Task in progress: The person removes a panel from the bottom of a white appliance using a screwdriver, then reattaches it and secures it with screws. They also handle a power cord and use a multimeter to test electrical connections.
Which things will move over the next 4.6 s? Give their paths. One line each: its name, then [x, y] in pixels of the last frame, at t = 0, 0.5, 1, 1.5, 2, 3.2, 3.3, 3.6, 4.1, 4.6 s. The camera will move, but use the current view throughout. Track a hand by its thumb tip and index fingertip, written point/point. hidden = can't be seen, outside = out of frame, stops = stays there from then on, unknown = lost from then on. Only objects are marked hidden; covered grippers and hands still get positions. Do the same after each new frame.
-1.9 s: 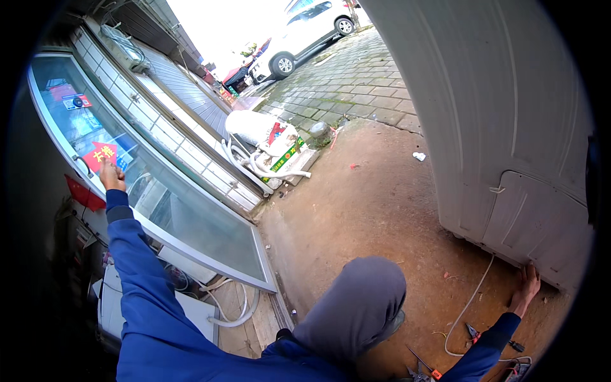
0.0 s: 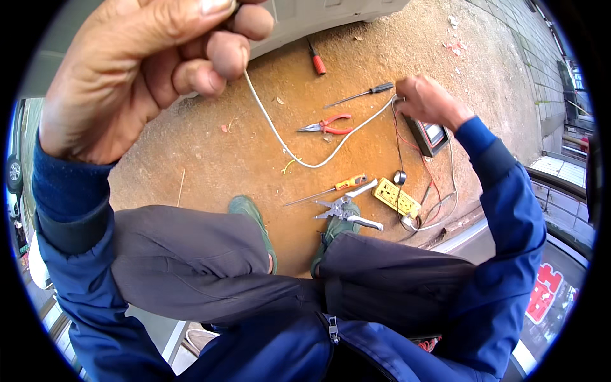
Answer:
orange-handled screwdriver: [335, 188] [329, 193] [492, 131] [555, 44] hidden outside outside hidden outside outside
left hand: outside [209, 0]/[239, 1] outside outside outside outside outside outside outside outside
right hand: [398, 104]/[402, 97] [345, 187]/[345, 184] [465, 137]/[468, 129] [504, 89]/[510, 70] [501, 89]/[515, 65] [483, 34]/[490, 14] [484, 34]/[492, 13] [491, 21]/[493, 7] [513, 42]/[489, 41] [518, 37]/[499, 42]

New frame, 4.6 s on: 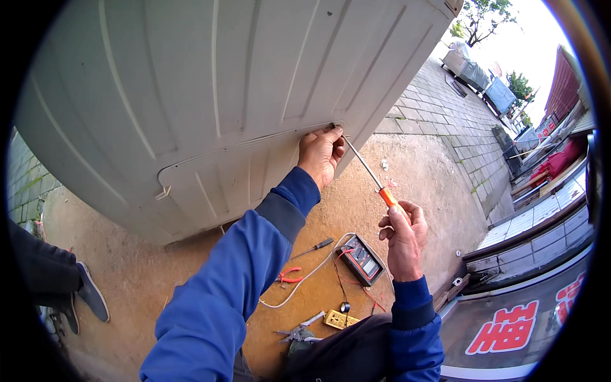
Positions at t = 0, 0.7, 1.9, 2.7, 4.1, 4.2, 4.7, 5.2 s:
orange-handled screwdriver: [382, 190] [377, 194] [375, 194] [371, 189] [351, 237] stops
left hand: [340, 128]/[338, 127] [342, 128]/[339, 130] [338, 126]/[336, 129] [332, 127]/[331, 128] [264, 180]/[269, 178] [264, 180]/[268, 176] [263, 180]/[270, 176] [269, 181]/[275, 179]
right hand: [407, 200]/[396, 206] [388, 207]/[384, 210] [381, 198]/[373, 202] [378, 189]/[370, 198] [355, 251]/[362, 242] [355, 252]/[362, 243] [353, 252]/[360, 241] [353, 251]/[360, 238]

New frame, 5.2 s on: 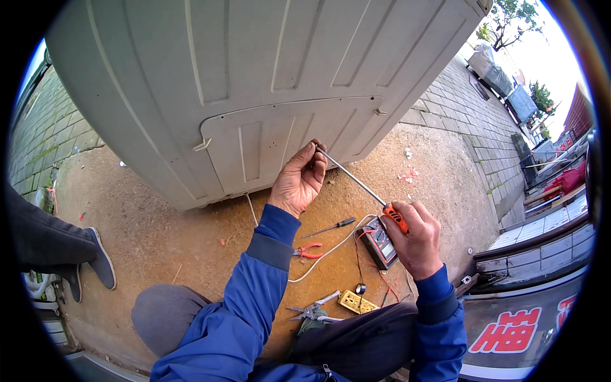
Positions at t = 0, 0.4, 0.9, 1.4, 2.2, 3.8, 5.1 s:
orange-handled screwdriver: [384, 204] [384, 199] [387, 182] [384, 177] [382, 175] [375, 173] [382, 173]
small dark screw: [316, 148] [331, 134] [343, 105] [341, 102] stops
left hand: [309, 144]/[315, 143] [324, 130]/[330, 131] [337, 105]/[342, 107] [336, 103]/[341, 105] [342, 103]/[344, 105] [336, 102]/[338, 100] [341, 103]/[342, 103]
right hand: [387, 219]/[394, 206] [386, 212]/[394, 204] [384, 194]/[394, 187] [381, 189]/[393, 180] [390, 186]/[383, 191] [373, 183]/[377, 180] [380, 179]/[377, 187]

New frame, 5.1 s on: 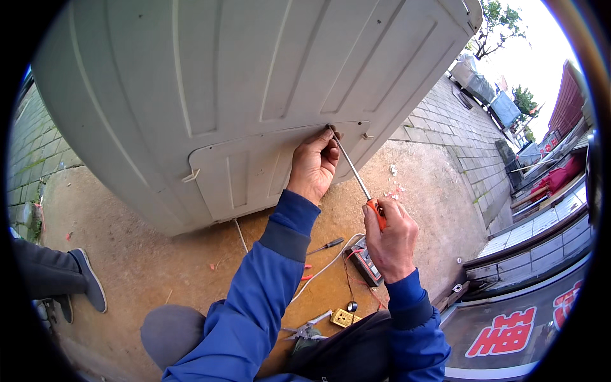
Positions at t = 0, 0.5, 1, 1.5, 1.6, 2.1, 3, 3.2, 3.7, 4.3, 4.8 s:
orange-handled screwdriver: [369, 200] [369, 209] [368, 239] [372, 247] [370, 249] [358, 250] [325, 234] [322, 229] [313, 228] stops
small dark screw: hidden hidden hidden hidden hidden [286, 186] [268, 147] [267, 140] [265, 136] stops
left hand: [327, 130]/[328, 129] [319, 158]/[323, 144] [299, 197]/[307, 201] [288, 184]/[293, 181] [283, 184]/[290, 182] [276, 182]/[285, 183] [262, 152]/[273, 146] [261, 144]/[272, 140] [261, 140]/[272, 140] [268, 143]/[277, 144] [270, 140]/[276, 142]
right hand: [368, 206]/[365, 214] [372, 217]/[370, 232] [371, 250]/[374, 249] [375, 260]/[378, 255] [372, 261]/[377, 255] [361, 263]/[366, 257] [329, 253]/[334, 236] [324, 250]/[330, 232] [318, 247]/[323, 231] [314, 242]/[310, 233] [320, 246]/[309, 236]

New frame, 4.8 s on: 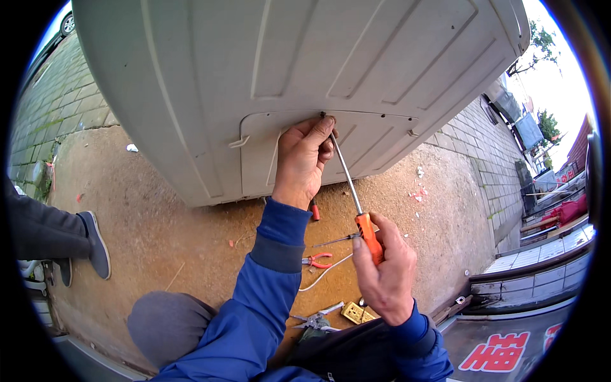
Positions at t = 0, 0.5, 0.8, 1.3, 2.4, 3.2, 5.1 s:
orange-handled screwdriver: [361, 214] [364, 211] [362, 211] [361, 214] [365, 209] [361, 208] [373, 254]
left hand: [329, 119]/[333, 122] [328, 117]/[332, 119] [329, 116]/[331, 119] [330, 116]/[333, 121] [329, 116]/[332, 118] [328, 115]/[331, 117] [306, 158]/[319, 160]
right hand: [371, 233]/[356, 222] [368, 238]/[362, 221] [377, 242]/[362, 225] [366, 234]/[369, 213] [379, 223]/[361, 214] [369, 225]/[355, 217] [379, 270]/[382, 256]

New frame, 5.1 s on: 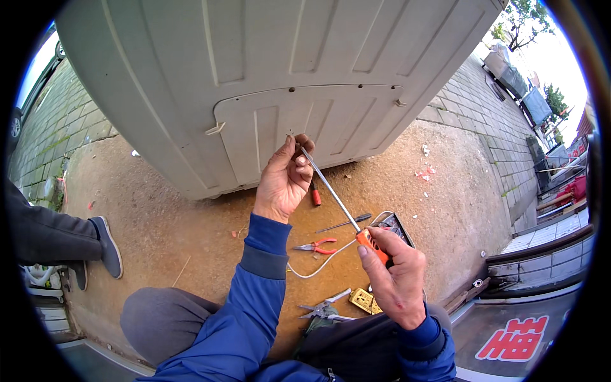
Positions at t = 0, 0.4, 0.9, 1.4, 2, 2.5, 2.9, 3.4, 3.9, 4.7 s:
orange-handled screwdriver: [359, 230] [354, 228] [311, 217] [293, 203] [288, 199] [295, 198] [278, 199] [280, 196] stops
small dark screw: [299, 145] [291, 144] [256, 120] [247, 101] [238, 98] stops
left hand: [286, 138]/[300, 139] [280, 138]/[293, 141] [244, 120]/[263, 117] [235, 106]/[255, 103] [240, 107]/[257, 104] [246, 105]/[259, 103] [242, 105]/[253, 103] [245, 104]/[257, 105] stops
right hand: [365, 248]/[370, 232] [358, 251]/[367, 231] [316, 240]/[324, 211] [297, 226]/[307, 195] [288, 221]/[288, 205] [290, 222]/[306, 194] [285, 218]/[299, 185] [278, 232]/[277, 204] [282, 226]/[295, 193] [283, 218]/[284, 193]

